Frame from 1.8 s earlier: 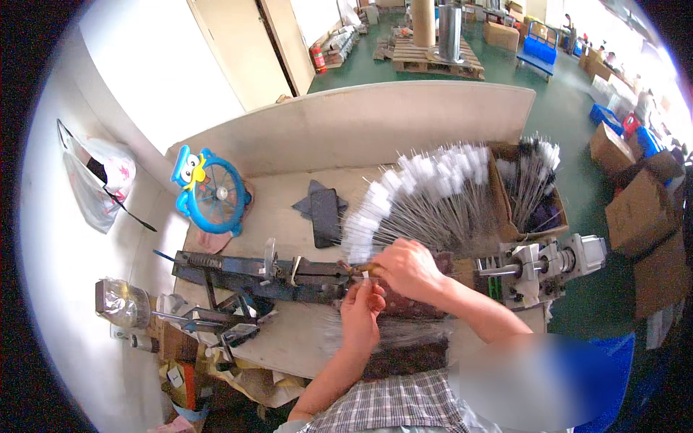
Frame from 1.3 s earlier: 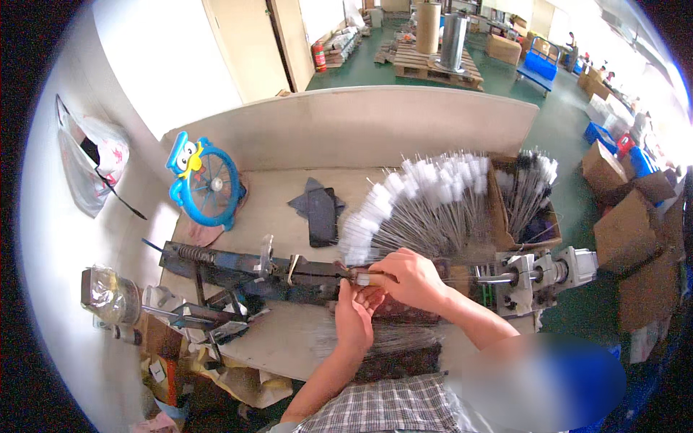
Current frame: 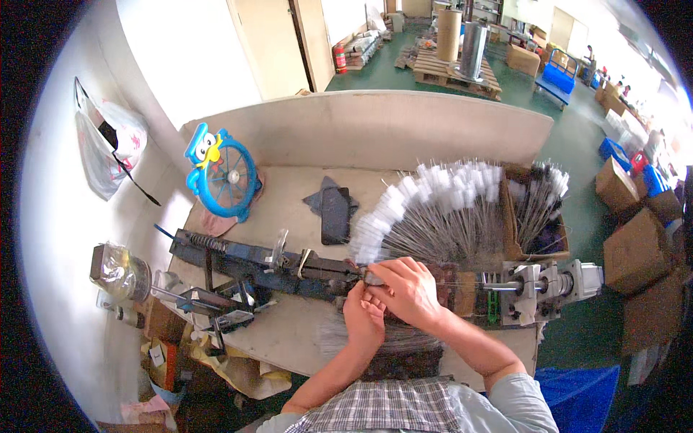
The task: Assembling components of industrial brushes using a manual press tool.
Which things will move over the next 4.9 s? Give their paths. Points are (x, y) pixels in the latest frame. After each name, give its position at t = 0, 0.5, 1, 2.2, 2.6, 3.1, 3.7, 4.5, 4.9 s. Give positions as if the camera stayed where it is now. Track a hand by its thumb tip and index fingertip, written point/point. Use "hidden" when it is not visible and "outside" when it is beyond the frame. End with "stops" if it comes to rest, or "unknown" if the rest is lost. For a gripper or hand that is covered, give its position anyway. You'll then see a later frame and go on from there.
yellow brass bristle guide: (371, 277) (370, 277) (368, 276) (374, 281) (378, 287) stops
wire brush stem: (455, 284) (455, 284) (455, 284) (422, 283) (438, 281) (440, 283) (440, 283) (440, 283) (461, 283)
tuft of white bristles: (372, 278) (366, 275) (371, 279) (376, 279) (389, 277) (389, 277) (389, 277) (389, 277) hidden
left hand: (361, 284)/(371, 282) (356, 284)/(367, 279) (361, 280)/(371, 284) (344, 282)/(366, 275) (352, 291)/(371, 286) (209, 335)/(217, 332) (277, 331)/(284, 327) (380, 331)/(395, 339) (473, 285)/(474, 279)
right hand: (375, 290)/(373, 271) (375, 290)/(373, 278) (382, 289)/(379, 276) (402, 290)/(404, 282) (412, 295)/(409, 283) (419, 332)/(417, 331) (428, 330)/(427, 326) (419, 337)/(423, 332) (422, 335)/(419, 325)

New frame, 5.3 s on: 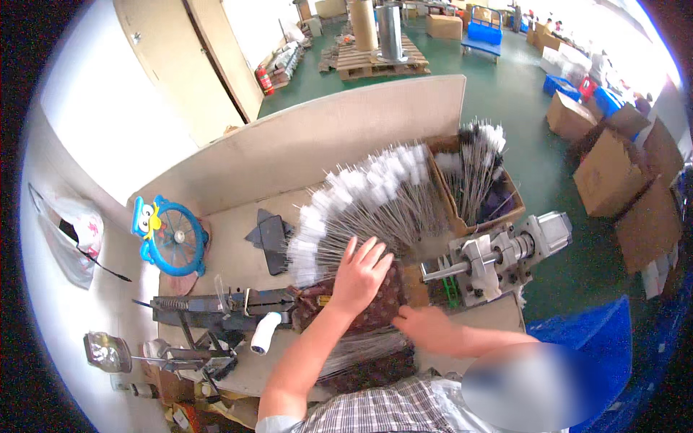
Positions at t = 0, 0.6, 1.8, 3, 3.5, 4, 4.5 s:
yellow brass bristle guide: (324, 300) (324, 300) (324, 300) (324, 300) (324, 300) (324, 300) (347, 329)
white-wrapped clamp lever: (265, 332) (265, 332) (319, 326) (301, 329) stops
wire brush stem: hidden (405, 238) (379, 285) (349, 294) stops
tuft of white bristles: hidden hidden hidden (238, 350) (246, 342) (276, 338) (316, 330)
left hand: (387, 269)/(388, 258) (339, 346)/(336, 341) (322, 317)/(321, 328) (234, 354)/(244, 353) (239, 351)/(245, 350) (246, 358)/(250, 359) (315, 337)/(323, 337)
right hand: (406, 330)/(401, 324) (429, 254)/(423, 247) (311, 301)/(315, 297) (367, 365)/(371, 357) (377, 387)/(383, 379) (361, 373)/(354, 365) (365, 321)/(361, 316)

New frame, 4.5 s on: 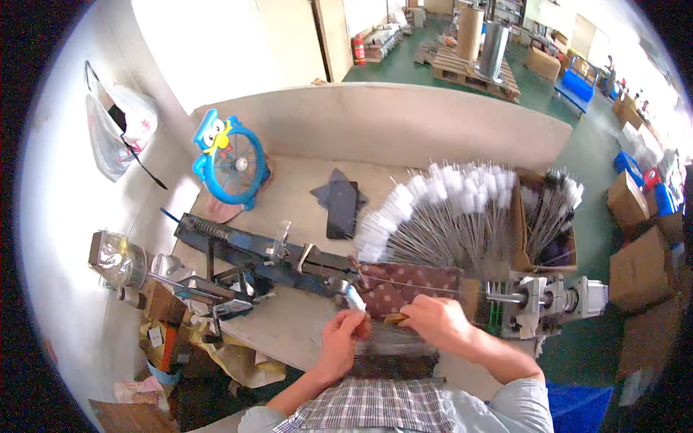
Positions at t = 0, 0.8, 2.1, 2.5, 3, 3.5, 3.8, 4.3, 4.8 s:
yellow brass bristle guide: (395, 318) (426, 295) hidden (373, 276) (377, 277) (377, 276) (378, 276) (379, 280) (387, 289)
tuft of white bristles: (363, 309) (388, 279) (374, 280) (368, 281) (376, 280) (375, 281) (377, 279) (378, 280) (392, 281)
left hand: (359, 315)/(366, 317) (386, 285)/(393, 287) (370, 284)/(372, 281) (378, 284)/(377, 282) (368, 283)/(374, 280) (378, 285)/(377, 280) (380, 283)/(378, 277) (350, 280)/(372, 275) (365, 297)/(372, 288)
right hand: (413, 316)/(411, 310) (437, 298)/(435, 288) (386, 290)/(382, 275) (389, 291)/(386, 278) (386, 289)/(386, 270) (393, 291)/(391, 279) (394, 291)/(393, 276) (402, 292)/(404, 281) (418, 311)/(420, 302)

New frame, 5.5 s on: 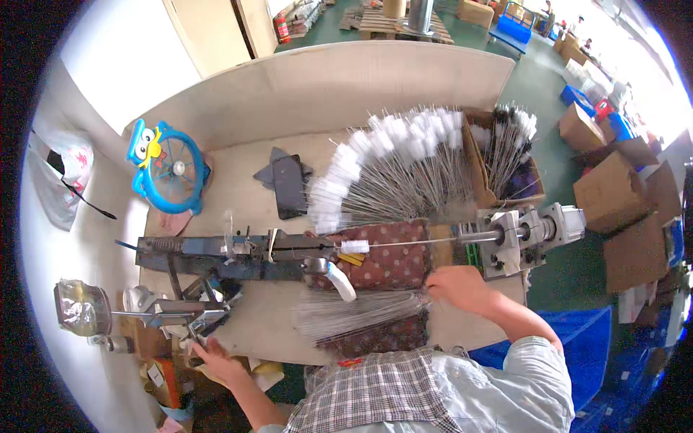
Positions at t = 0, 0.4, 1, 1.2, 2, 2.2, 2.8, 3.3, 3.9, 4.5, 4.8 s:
yellow brass bristle guide: (351, 258) (351, 258) (351, 258) (351, 258) hidden hidden hidden hidden (357, 276) (384, 245) (392, 250)
white-wrapped clamp lever: (340, 283) (342, 283) (288, 284) (288, 284) (288, 284) (286, 284) (339, 282) (326, 281) stops
wire brush stem: (398, 244) (398, 244) (398, 244) (424, 262) hidden hidden hidden hidden hidden hidden hidden
wire brush stem: hidden (419, 290) (466, 183) (461, 193) (397, 248) (407, 245) (416, 243) (432, 242) stops
tuft of white bristles: (354, 247) (354, 247) (354, 247) (391, 280) hidden hidden hidden hidden hidden hidden hidden
tuft of white bristles: hidden hidden hidden hidden hidden hidden hidden hidden (232, 300) (366, 244) (384, 242)
left hand: (193, 345)/(198, 340) (310, 294)/(312, 287) (287, 291)/(322, 300) (388, 293)/(396, 289) (334, 293)/(333, 284) (299, 290)/(304, 288) (337, 274)/(336, 279) (330, 284)/(322, 282) (229, 305)/(237, 307) (362, 252)/(370, 253) (378, 253)/(383, 252)
right hand: (433, 292)/(431, 288) (448, 291)/(438, 287) (512, 235)/(504, 218) (493, 233)/(483, 217) (358, 262)/(361, 255) (333, 254)/(337, 250) (345, 253)/(343, 250) (353, 278)/(348, 271) (370, 277)/(360, 270) (396, 249)/(395, 236) (405, 250)/(402, 242)

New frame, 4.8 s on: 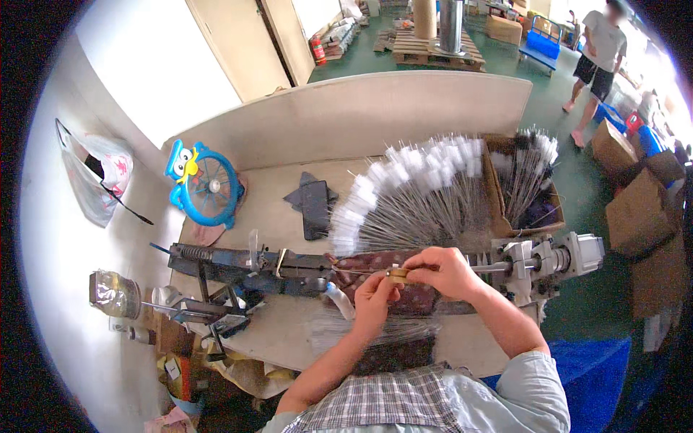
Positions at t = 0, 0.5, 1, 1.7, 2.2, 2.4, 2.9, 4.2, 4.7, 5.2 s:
yellow brass bristle guide: (398, 275) (352, 266) (356, 272) (348, 268) (352, 271) (355, 270) (348, 269) (353, 275) (361, 280) (361, 280)
tuft of white bristles: (395, 267) (346, 270) (340, 271) (345, 269) (344, 272) (346, 272) (341, 271) (353, 270) stops
left hand: (389, 277)/(394, 276) (349, 275)/(359, 277) (328, 276)/(349, 272) (351, 275)/(352, 271) (345, 277)/(349, 276) (350, 276)/(352, 275) (342, 277)/(344, 283) (320, 281)/(347, 269) (247, 330)/(256, 327) (226, 345)/(233, 339)
right hand: (410, 276)/(409, 268) (361, 269)/(363, 263) (353, 279)/(354, 264) (368, 281)/(362, 269) (358, 283)/(353, 266) (362, 281)/(361, 264) (359, 283)/(355, 267) (392, 283)/(392, 276) (416, 319)/(417, 318) (439, 315)/(431, 312)

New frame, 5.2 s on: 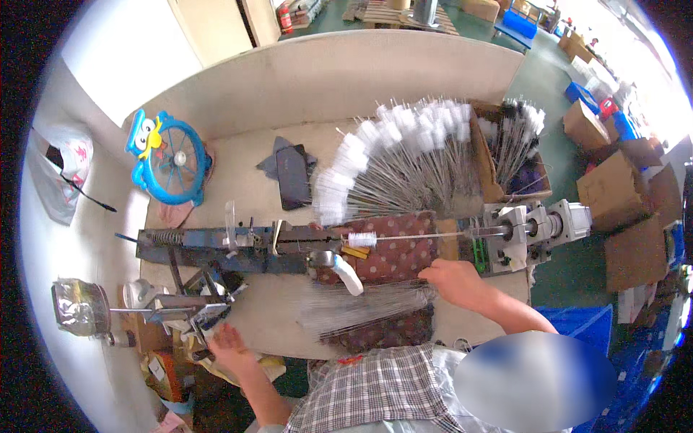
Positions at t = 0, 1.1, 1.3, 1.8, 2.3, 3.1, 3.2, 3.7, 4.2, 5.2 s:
yellow brass bristle guide: (356, 251) (356, 251) (356, 251) (356, 251) (356, 251) (356, 251) (356, 251) (356, 251) (364, 264) (390, 240)
white-wrapped clamp lever: (348, 275) (348, 275) (348, 275) (348, 275) (348, 275) (346, 275) (353, 273) (340, 274) (333, 276) (333, 276)
wire brush stem: hidden (416, 173) (422, 195) (423, 242) (398, 245) (414, 237) (415, 238) (398, 239) stops
tuft of white bristles: (362, 239) (372, 253) (362, 240) hidden hidden hidden hidden hidden hidden hidden
tuft of white bristles: hidden hidden hidden hidden hidden hidden hidden hidden (244, 288) (377, 241)
left hand: (210, 336)/(216, 328) (432, 243)/(431, 228) (408, 237)/(408, 233) (396, 279)/(394, 254) (336, 275)/(351, 256) (332, 262)/(342, 272) (336, 262)/(344, 273) (352, 269)/(347, 267) (246, 294)/(256, 293) (380, 246)/(384, 243)
right hand: (436, 284)/(427, 280) (466, 214)/(457, 205) (462, 211)/(457, 204) (414, 258)/(404, 252) (369, 258)/(365, 251) (338, 241)/(343, 238) (338, 240)/(343, 238) (378, 261)/(370, 253) (373, 271)/(368, 264) (406, 243)/(401, 231)

